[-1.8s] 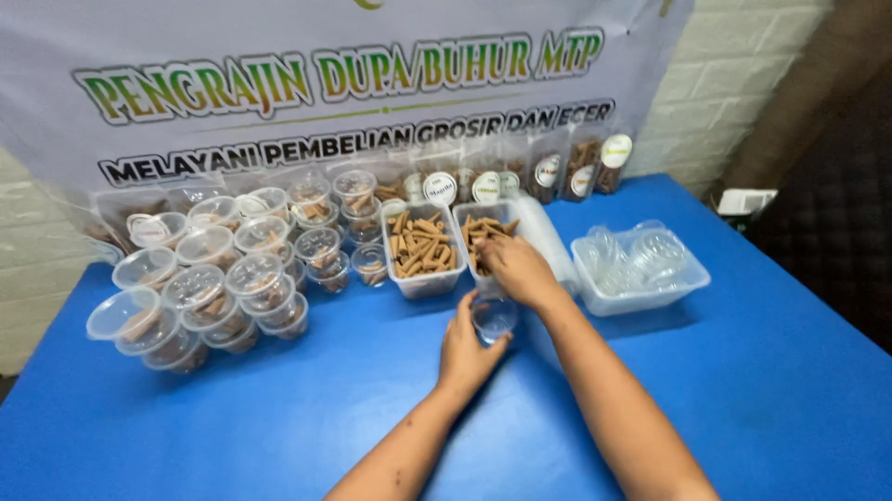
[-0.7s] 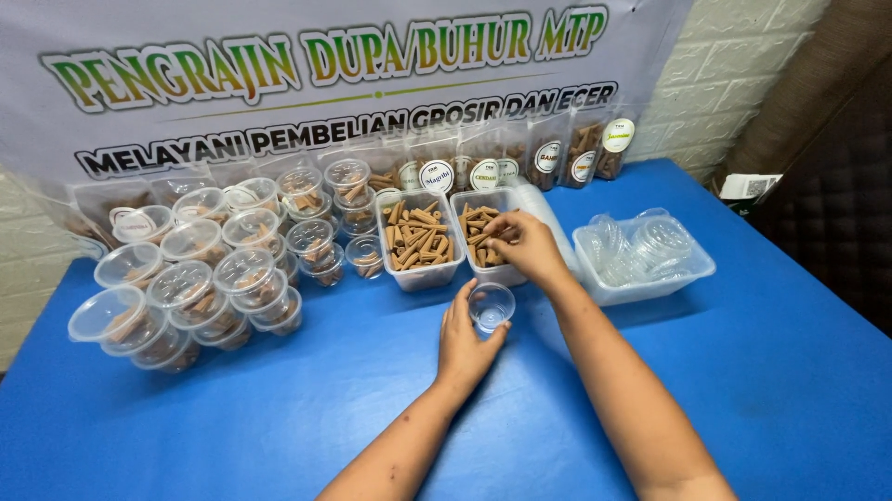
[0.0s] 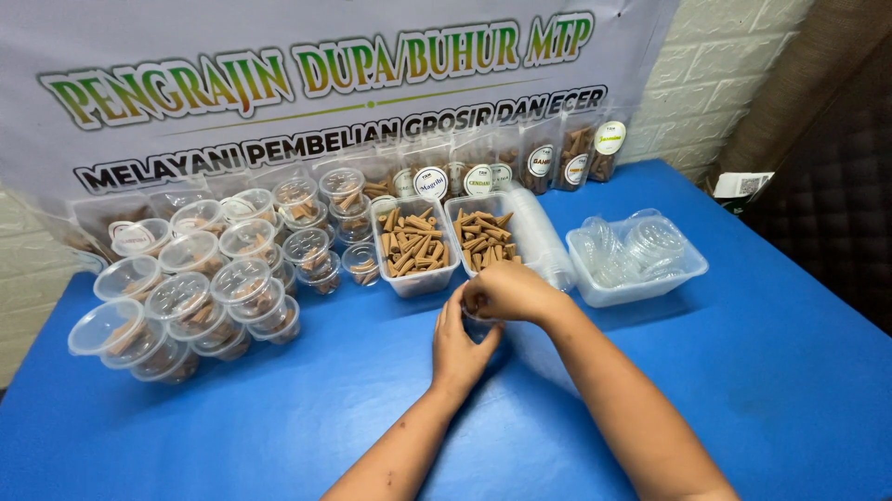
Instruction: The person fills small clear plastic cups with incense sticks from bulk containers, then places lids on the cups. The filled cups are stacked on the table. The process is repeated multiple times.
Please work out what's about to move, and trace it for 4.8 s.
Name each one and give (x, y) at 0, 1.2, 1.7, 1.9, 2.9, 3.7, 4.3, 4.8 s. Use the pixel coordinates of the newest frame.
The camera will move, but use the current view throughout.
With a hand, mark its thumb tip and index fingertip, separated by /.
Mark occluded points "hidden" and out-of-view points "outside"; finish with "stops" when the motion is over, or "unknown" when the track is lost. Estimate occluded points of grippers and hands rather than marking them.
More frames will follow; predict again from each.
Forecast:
clear rectangular tub of incense cones: (485, 237) (488, 241) (503, 238) (497, 236) (488, 243) stops
left hand: (504, 325)/(468, 281) (508, 340)/(483, 302) stops
right hand: (480, 316)/(478, 313) (515, 277)/(515, 286) (509, 287)/(516, 299) (511, 284)/(515, 295) (507, 268)/(504, 271) (541, 255)/(528, 240) (550, 268)/(528, 212) (555, 263)/(529, 219)

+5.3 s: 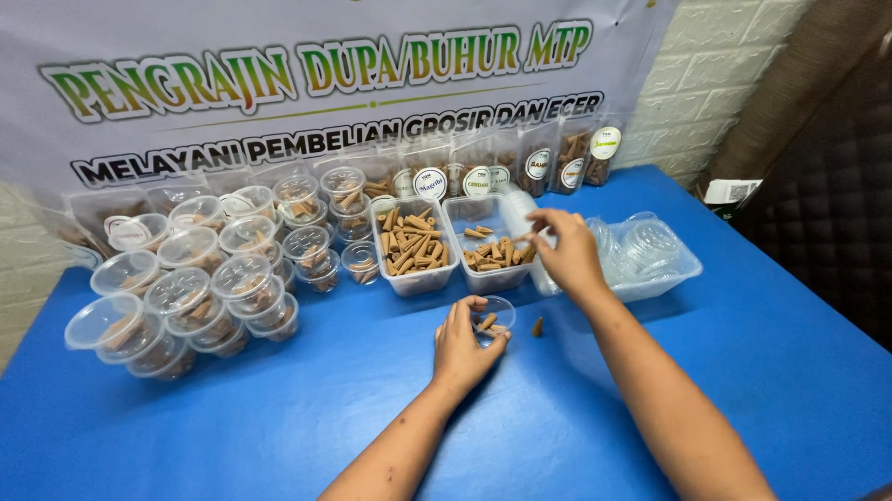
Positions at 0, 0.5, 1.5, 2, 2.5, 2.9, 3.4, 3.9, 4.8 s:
brown incense cone: (537, 326) (537, 326) (491, 319) hidden hidden hidden hidden hidden hidden
right hand: (529, 237)/(528, 219) (526, 301)/(526, 293) (497, 321)/(490, 323) (486, 315)/(485, 311) (482, 320)/(489, 317) (487, 322)/(493, 322) (488, 327)/(491, 326) (485, 277)/(479, 263) (495, 304)/(493, 300)

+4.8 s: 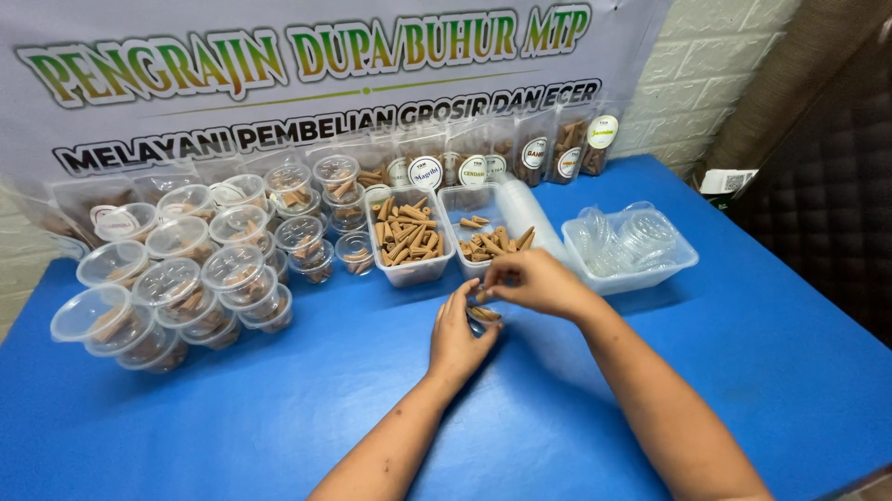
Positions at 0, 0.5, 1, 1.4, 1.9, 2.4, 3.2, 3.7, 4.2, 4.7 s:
small clear plastic cup: (484, 309) (483, 310) (483, 310) (482, 310) (488, 308) (585, 316) (602, 321) (602, 323) (603, 325) (519, 311)
round clear plastic lid: hidden hidden hidden hidden hidden hidden hidden (643, 247) (653, 242) (598, 266)
left hand: (499, 329)/(476, 281) (499, 328)/(477, 280) (497, 327)/(475, 281) (496, 328)/(476, 281) (501, 331)/(478, 282) (591, 341)/(574, 289) (610, 348)/(597, 291) (611, 349)/(598, 293) (612, 351)/(599, 294) (524, 333)/(513, 276)
right hand: (491, 294)/(489, 290) (492, 287)/(490, 286) (491, 291)/(493, 285) (493, 318)/(498, 314) (486, 323)/(494, 287) (582, 338)/(595, 290) (620, 251)/(625, 233) (625, 248)/(627, 245) (634, 237)/(636, 233) (600, 251)/(600, 248)

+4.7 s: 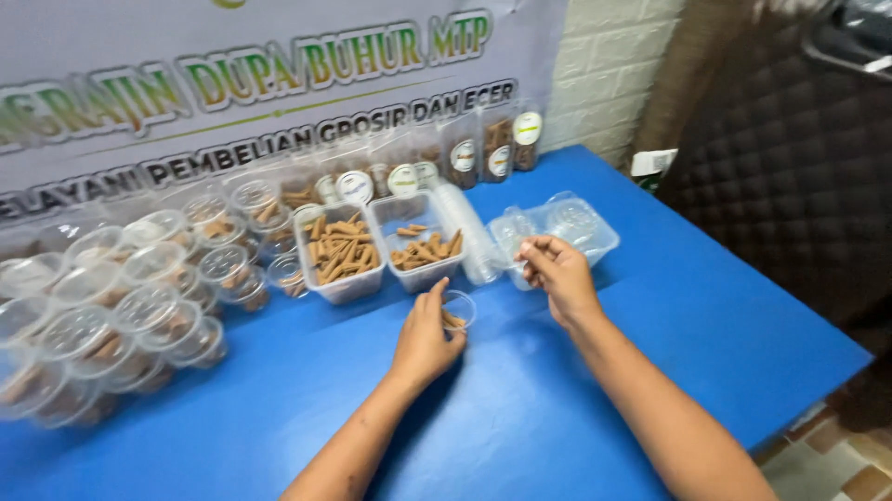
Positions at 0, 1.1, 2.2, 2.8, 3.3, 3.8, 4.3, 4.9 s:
small clear plastic cup: (454, 313) hidden hidden hidden hidden (434, 324) stops
round clear plastic lid: (523, 260) (452, 294) (457, 302) (459, 302) (458, 300) (456, 302) (448, 304) (441, 306)
left hand: (460, 334)/(445, 280) (428, 304)/(435, 293) (430, 299)/(443, 298) (425, 295)/(442, 295) (431, 301)/(443, 296) (435, 301)/(441, 290) (429, 302)/(428, 293) (430, 310)/(424, 299)
right hand: (522, 246)/(523, 243) (481, 298)/(466, 276) (484, 295)/(476, 293) (482, 294)/(477, 292) (485, 291)/(480, 288) (484, 292)/(475, 287) (469, 301)/(468, 294) (462, 306)/(463, 301)

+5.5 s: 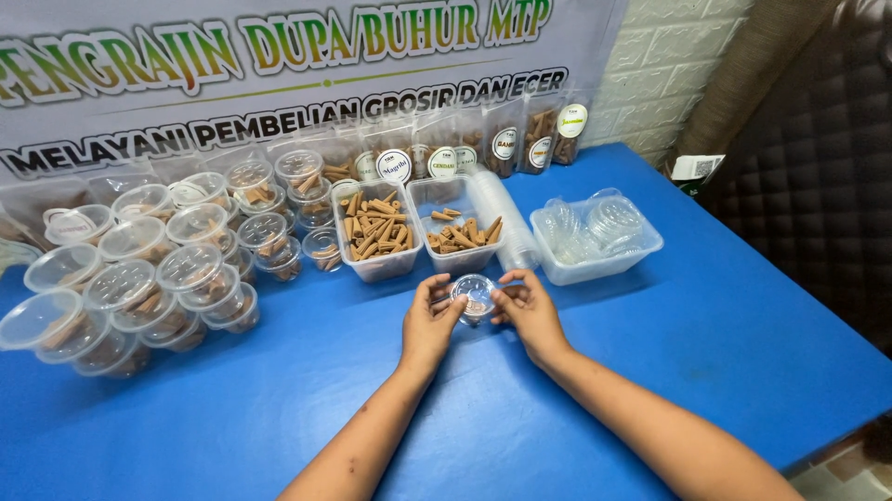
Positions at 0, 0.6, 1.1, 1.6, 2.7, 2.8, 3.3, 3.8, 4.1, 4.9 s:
small clear plastic cup: (472, 303) (472, 305) (471, 304) (475, 302) (469, 301) (469, 300) (471, 298) (469, 299) (467, 286) (305, 214)
round clear plastic lid: (472, 294) (473, 296) (471, 296) (475, 296) (469, 295) (469, 294) (471, 293) (470, 294) (468, 281) (307, 207)
left hand: (465, 297)/(447, 276) (460, 296)/(457, 276) (454, 293)/(457, 275) (473, 308)/(462, 273) (467, 296)/(455, 277) (484, 314)/(454, 275) (484, 316)/(452, 278) (483, 315)/(446, 277) (484, 305)/(448, 270) (303, 242)/(281, 210)
right hand: (493, 290)/(500, 281) (492, 292)/(488, 275) (492, 295)/(483, 276) (485, 306)/(479, 274) (485, 307)/(483, 275) (485, 307)/(484, 275) (485, 302)/(484, 276) (485, 301)/(484, 275) (487, 291)/(487, 266) (331, 192)/(325, 195)

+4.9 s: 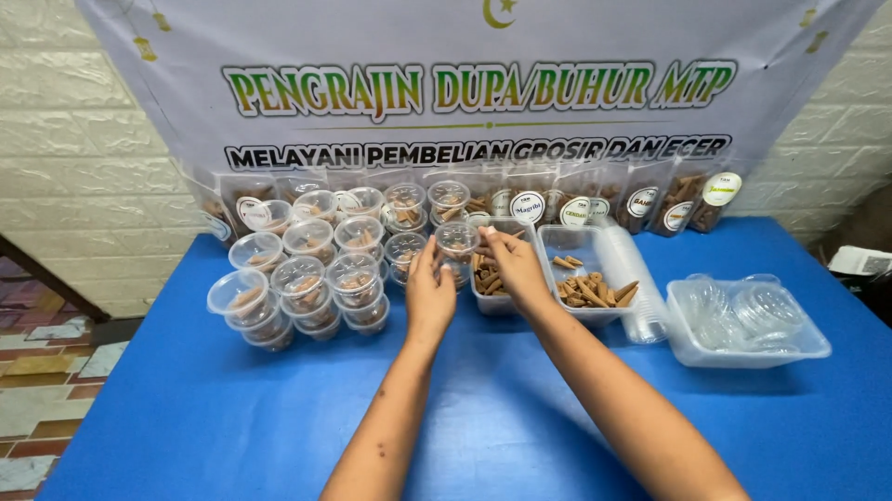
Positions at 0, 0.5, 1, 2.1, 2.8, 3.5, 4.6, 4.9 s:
small clear plastic cup: hidden hidden hidden hidden (655, 336) (653, 345) (588, 350) (586, 350)
left hand: (446, 268)/(432, 234) (449, 282)/(429, 248) (454, 286)/(431, 251) (636, 334)/(632, 305) (643, 353)/(637, 321) (649, 374)/(652, 322) (594, 376)/(579, 319) (595, 375)/(580, 319)
right hand: (485, 228)/(475, 228) (474, 239)/(469, 249) (476, 242)/(471, 255) (677, 318)/(674, 307) (676, 320)/(677, 322) (669, 329)/(676, 332) (585, 290)/(597, 299) (591, 325)/(598, 321)

